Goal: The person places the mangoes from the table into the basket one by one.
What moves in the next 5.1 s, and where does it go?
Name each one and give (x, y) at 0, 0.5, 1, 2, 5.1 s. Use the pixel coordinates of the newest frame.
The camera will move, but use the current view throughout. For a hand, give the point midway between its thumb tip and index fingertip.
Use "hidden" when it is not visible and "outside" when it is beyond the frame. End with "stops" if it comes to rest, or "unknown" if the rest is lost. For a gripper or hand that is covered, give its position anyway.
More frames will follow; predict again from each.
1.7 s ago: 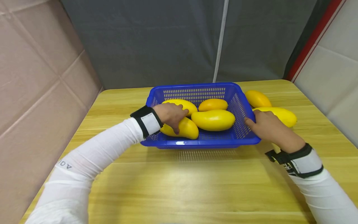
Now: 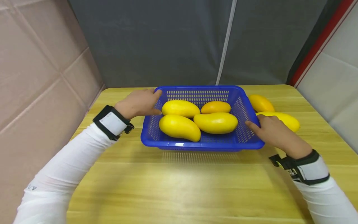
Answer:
left hand: (161, 105) (152, 111) (152, 112) (155, 111) (155, 110)
right hand: (252, 126) (252, 125) (253, 125) (262, 99) (254, 103)

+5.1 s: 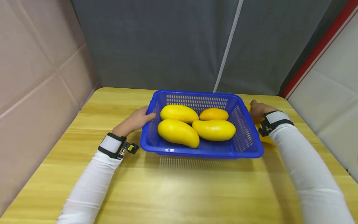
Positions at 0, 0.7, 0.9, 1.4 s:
small orange mango: (256, 115) (260, 102) (260, 100) (254, 96)
right hand: (251, 111) (255, 99) (256, 96) (251, 92)

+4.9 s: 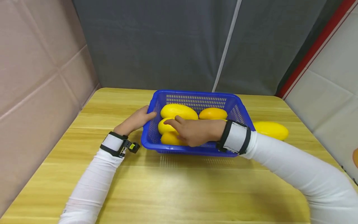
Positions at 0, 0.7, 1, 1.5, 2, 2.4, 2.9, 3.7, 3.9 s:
right hand: (170, 132) (168, 138) (166, 140) (168, 140) (167, 141) stops

